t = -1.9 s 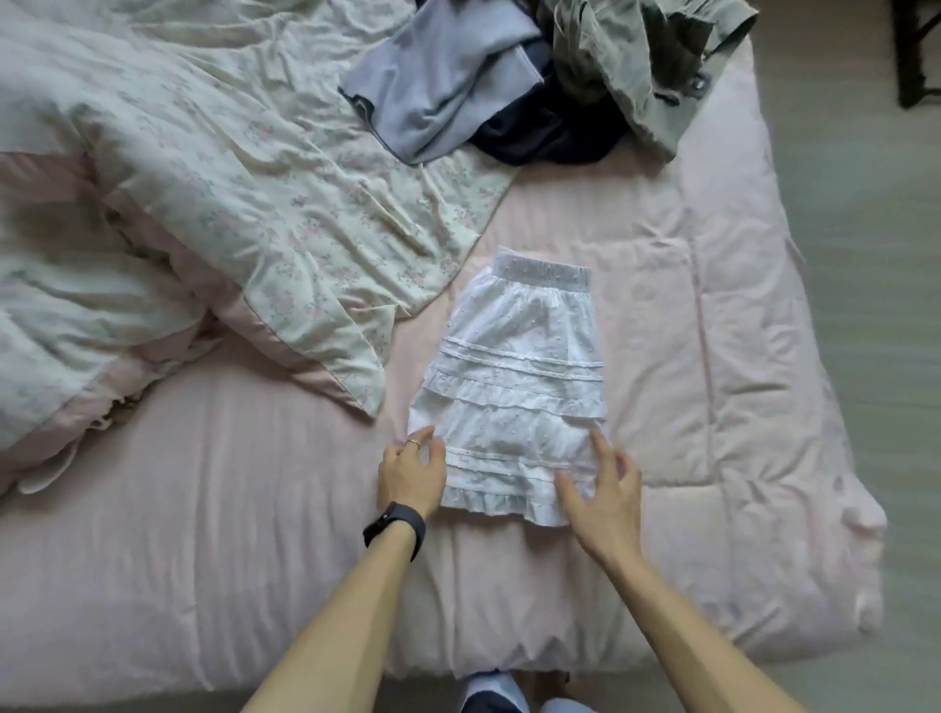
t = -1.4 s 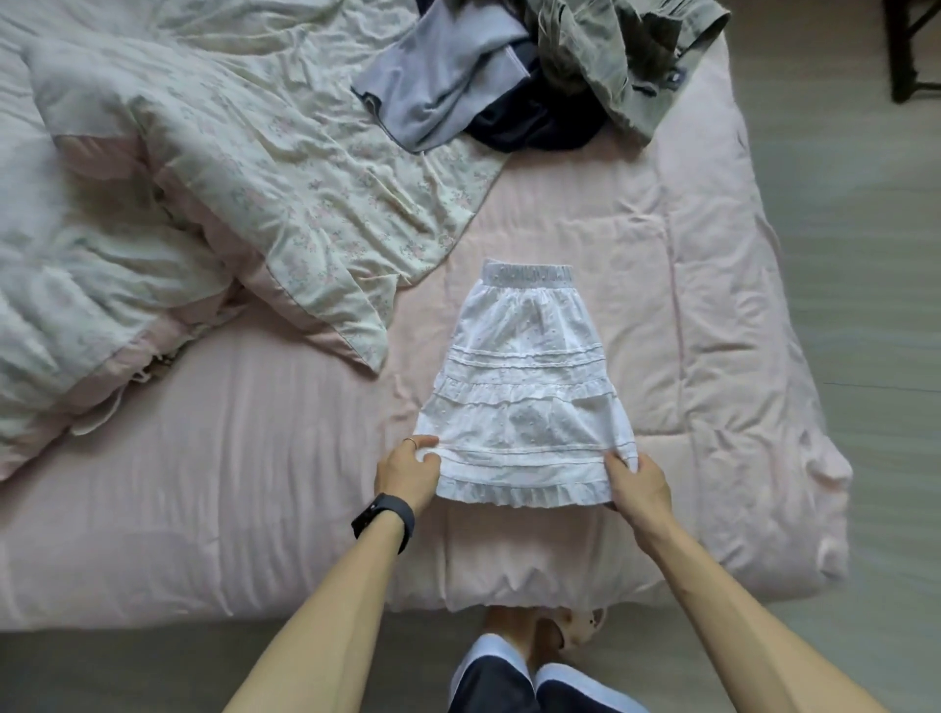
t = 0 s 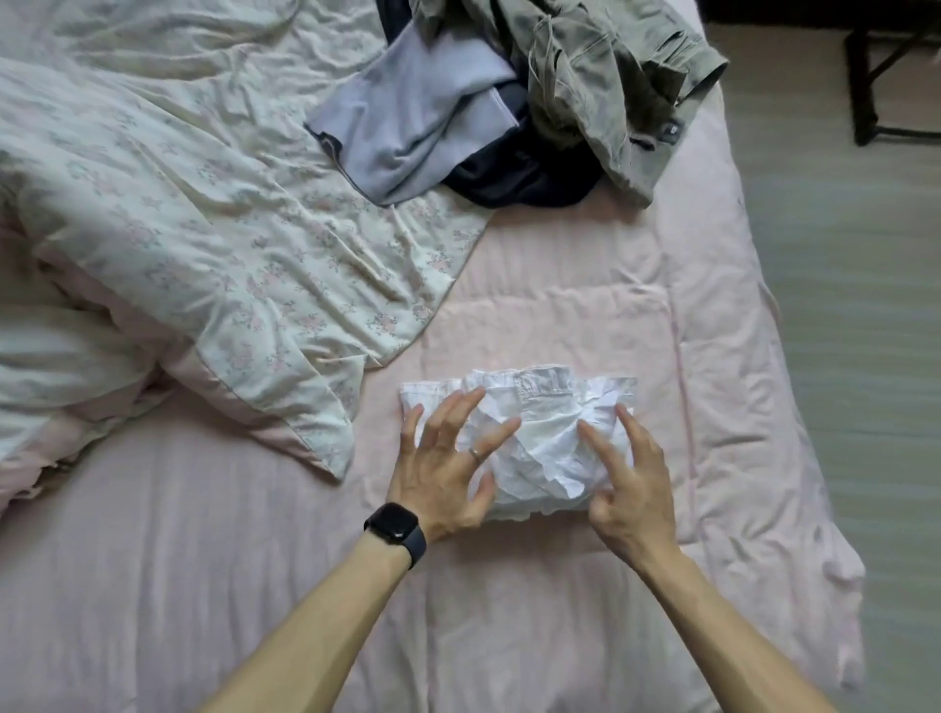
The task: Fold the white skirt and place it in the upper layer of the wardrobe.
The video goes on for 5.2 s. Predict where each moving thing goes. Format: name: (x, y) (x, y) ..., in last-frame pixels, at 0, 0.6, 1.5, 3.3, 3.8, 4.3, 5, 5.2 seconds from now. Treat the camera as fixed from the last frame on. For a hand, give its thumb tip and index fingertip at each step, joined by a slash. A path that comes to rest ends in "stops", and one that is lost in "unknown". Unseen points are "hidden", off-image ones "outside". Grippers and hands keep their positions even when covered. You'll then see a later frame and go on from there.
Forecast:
white tiered skirt: (532, 444) (521, 428) (518, 427) (512, 412) outside hidden hidden hidden
left hand: (488, 476)/(508, 421) (457, 376)/(447, 368) (498, 404)/(489, 361) (500, 457)/(509, 407) unknown
right hand: (612, 489)/(588, 423) (598, 369)/(606, 393) (545, 427)/(557, 384) (533, 439)/(521, 388) unknown

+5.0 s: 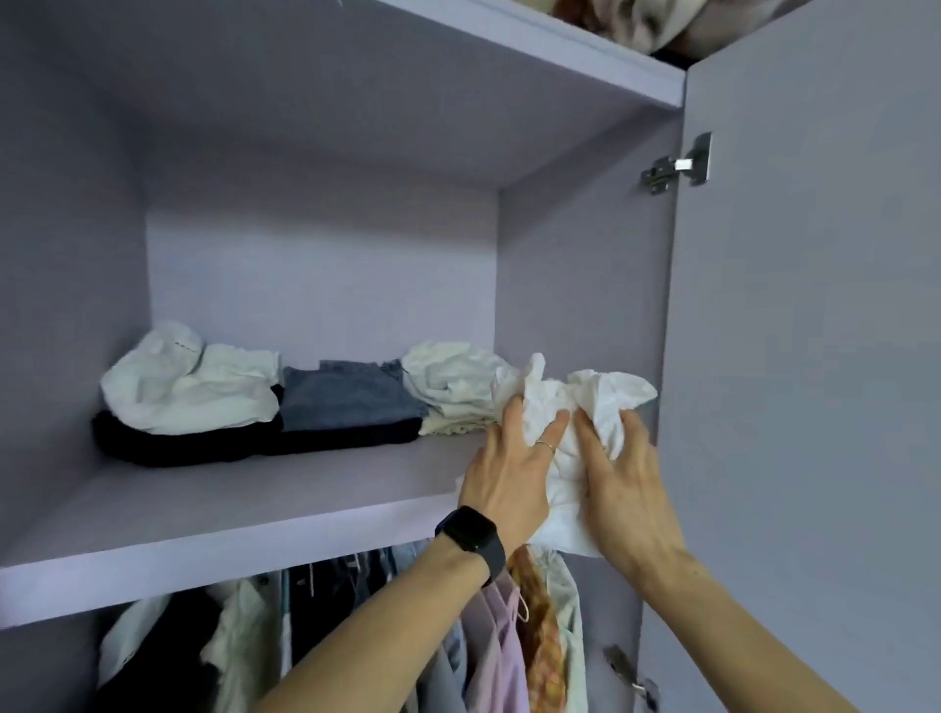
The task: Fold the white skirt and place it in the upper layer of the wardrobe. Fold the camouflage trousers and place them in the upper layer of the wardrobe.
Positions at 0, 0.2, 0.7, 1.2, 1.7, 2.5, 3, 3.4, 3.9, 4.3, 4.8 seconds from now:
white tiered skirt: (562, 448) (503, 423) (507, 436) (505, 433) (505, 420) hidden hidden hidden hidden hidden hidden
left hand: (520, 474)/(559, 407) (475, 437)/(482, 384) (485, 428)/(455, 428) (514, 436)/(488, 425) (504, 451)/(504, 428) unknown
right hand: (554, 443)/(572, 410) (529, 433)/(521, 389) (521, 424)/(524, 414) (515, 429)/(507, 419) (535, 441)/(530, 420) unknown

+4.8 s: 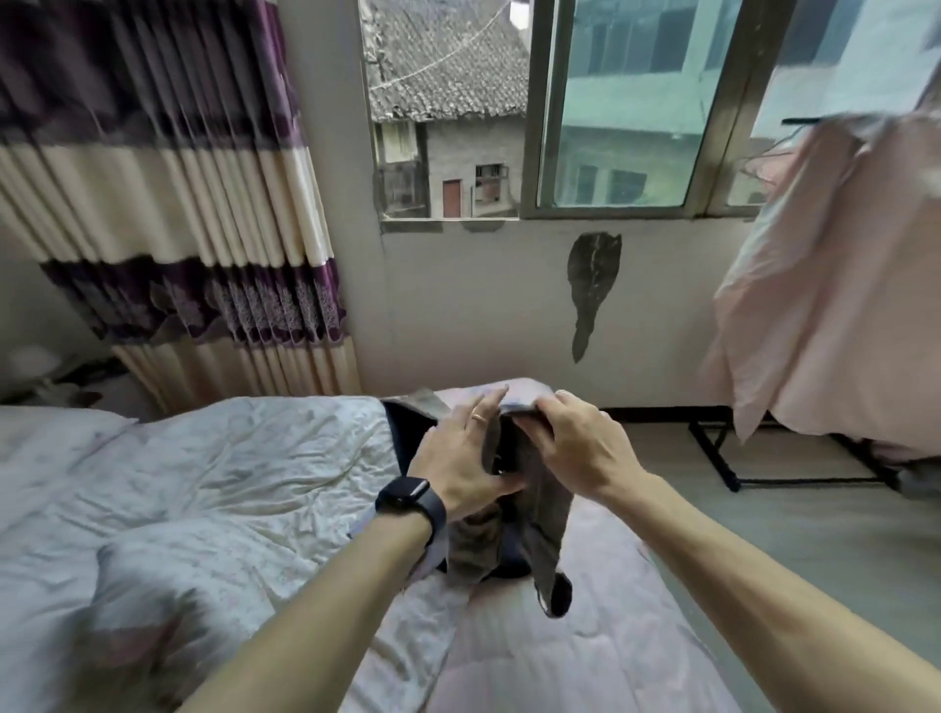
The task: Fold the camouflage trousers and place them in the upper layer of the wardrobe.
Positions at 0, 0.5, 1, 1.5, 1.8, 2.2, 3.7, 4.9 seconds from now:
camouflage cargo trousers: (518, 507) (527, 609) (623, 482) (688, 489) (738, 451) (796, 472) (772, 595) hidden
left hand: (529, 480)/(507, 392) (647, 293)/(569, 298) outside/(555, 72) outside/(624, 30) unknown
right hand: (520, 415)/(536, 421) (655, 556)/(706, 415) (924, 409)/(926, 392) outside outside outside outside unknown

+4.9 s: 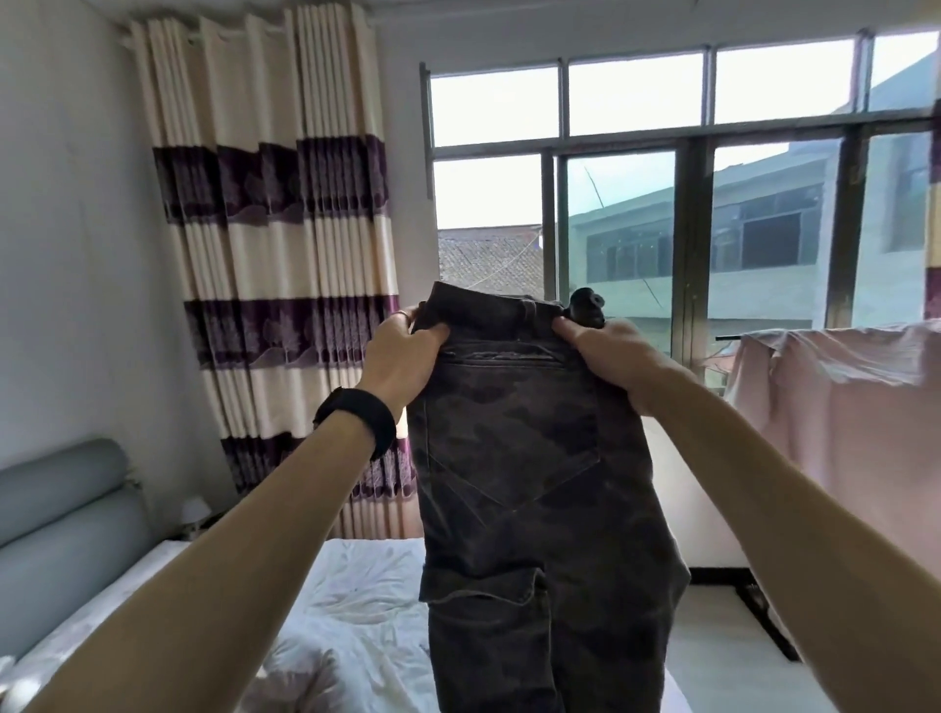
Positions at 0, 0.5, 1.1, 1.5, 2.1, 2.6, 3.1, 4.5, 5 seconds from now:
camouflage cargo trousers: (541, 544) (541, 583) (526, 695) (520, 691) outside outside outside outside outside
left hand: (448, 325)/(446, 316) (468, 411)/(459, 415) (486, 629)/(480, 631) (483, 602)/(471, 594) outside outside outside outside outside
right hand: (546, 320)/(554, 354) (544, 410)/(557, 435) (532, 622)/(535, 629) (523, 604)/(539, 593) outside outside outside outside outside

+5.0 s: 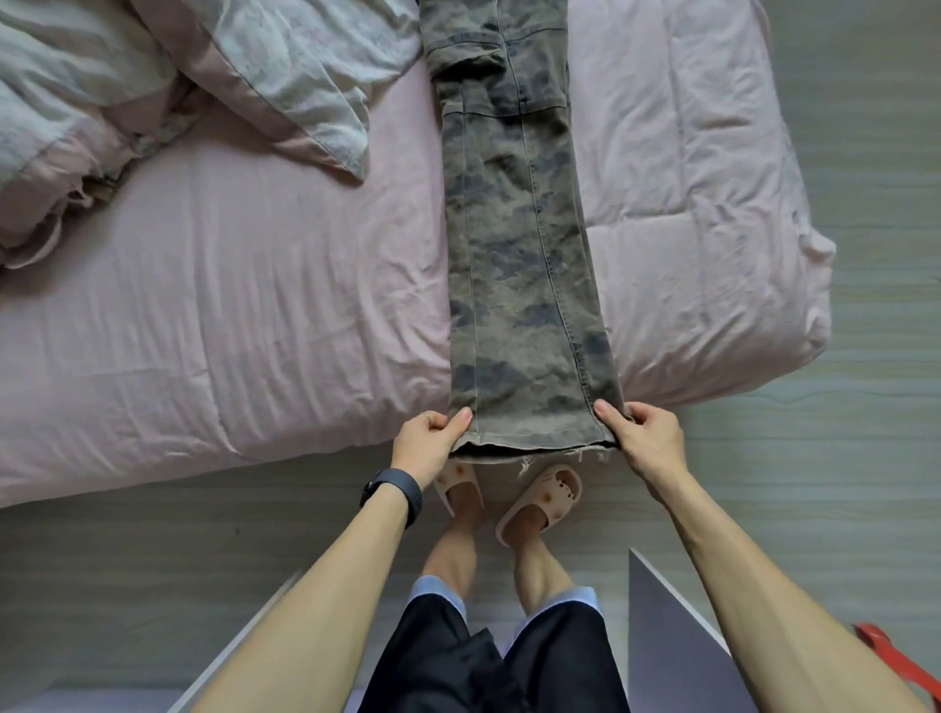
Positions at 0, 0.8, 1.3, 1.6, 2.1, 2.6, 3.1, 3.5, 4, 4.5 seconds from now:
camouflage cargo trousers: (512, 169) (516, 229) (519, 244) (500, 171) (500, 171) (500, 171) (498, 119) (494, 112) (505, 26) outside
left hand: (468, 408)/(448, 437) (468, 461)/(457, 475) (465, 465)/(453, 470) (478, 459)/(461, 443) (502, 231)/(493, 198) (455, 31)/outside outside outside outside outside
right hand: (595, 402)/(601, 425) (595, 449)/(600, 459) (591, 456)/(599, 458) (586, 465)/(599, 433) (563, 244)/(563, 206) (521, 26)/outside outside outside outside outside

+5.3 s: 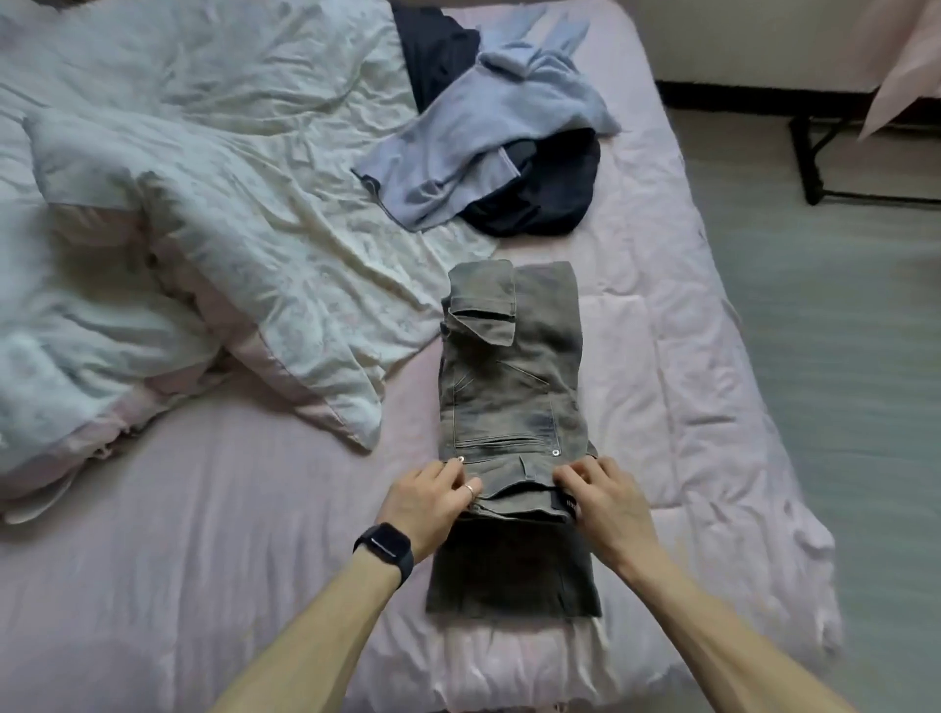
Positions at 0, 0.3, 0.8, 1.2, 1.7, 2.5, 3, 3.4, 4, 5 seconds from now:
camouflage cargo trousers: (513, 412) (510, 444) (510, 461) (510, 461) (510, 461) (510, 461) (510, 461) (512, 457) (523, 510) (518, 419)
left hand: (444, 500)/(465, 493) (444, 595)/(467, 588) (508, 635)/(515, 580) (504, 636)/(507, 579) (499, 395)/(491, 345) (496, 384)/(489, 344) (489, 544)/(470, 498) (473, 586)/(445, 537) (443, 673)/(478, 634) (471, 349)/(458, 329)
right hand: (568, 495)/(563, 484) (563, 588)/(560, 574) (547, 617)/(544, 562) (549, 619)/(546, 567) (547, 397)/(548, 358) (519, 371)/(540, 336) (542, 553)/(582, 500) (568, 596)/(595, 578) (607, 711)/(599, 624) (544, 356)/(552, 325)

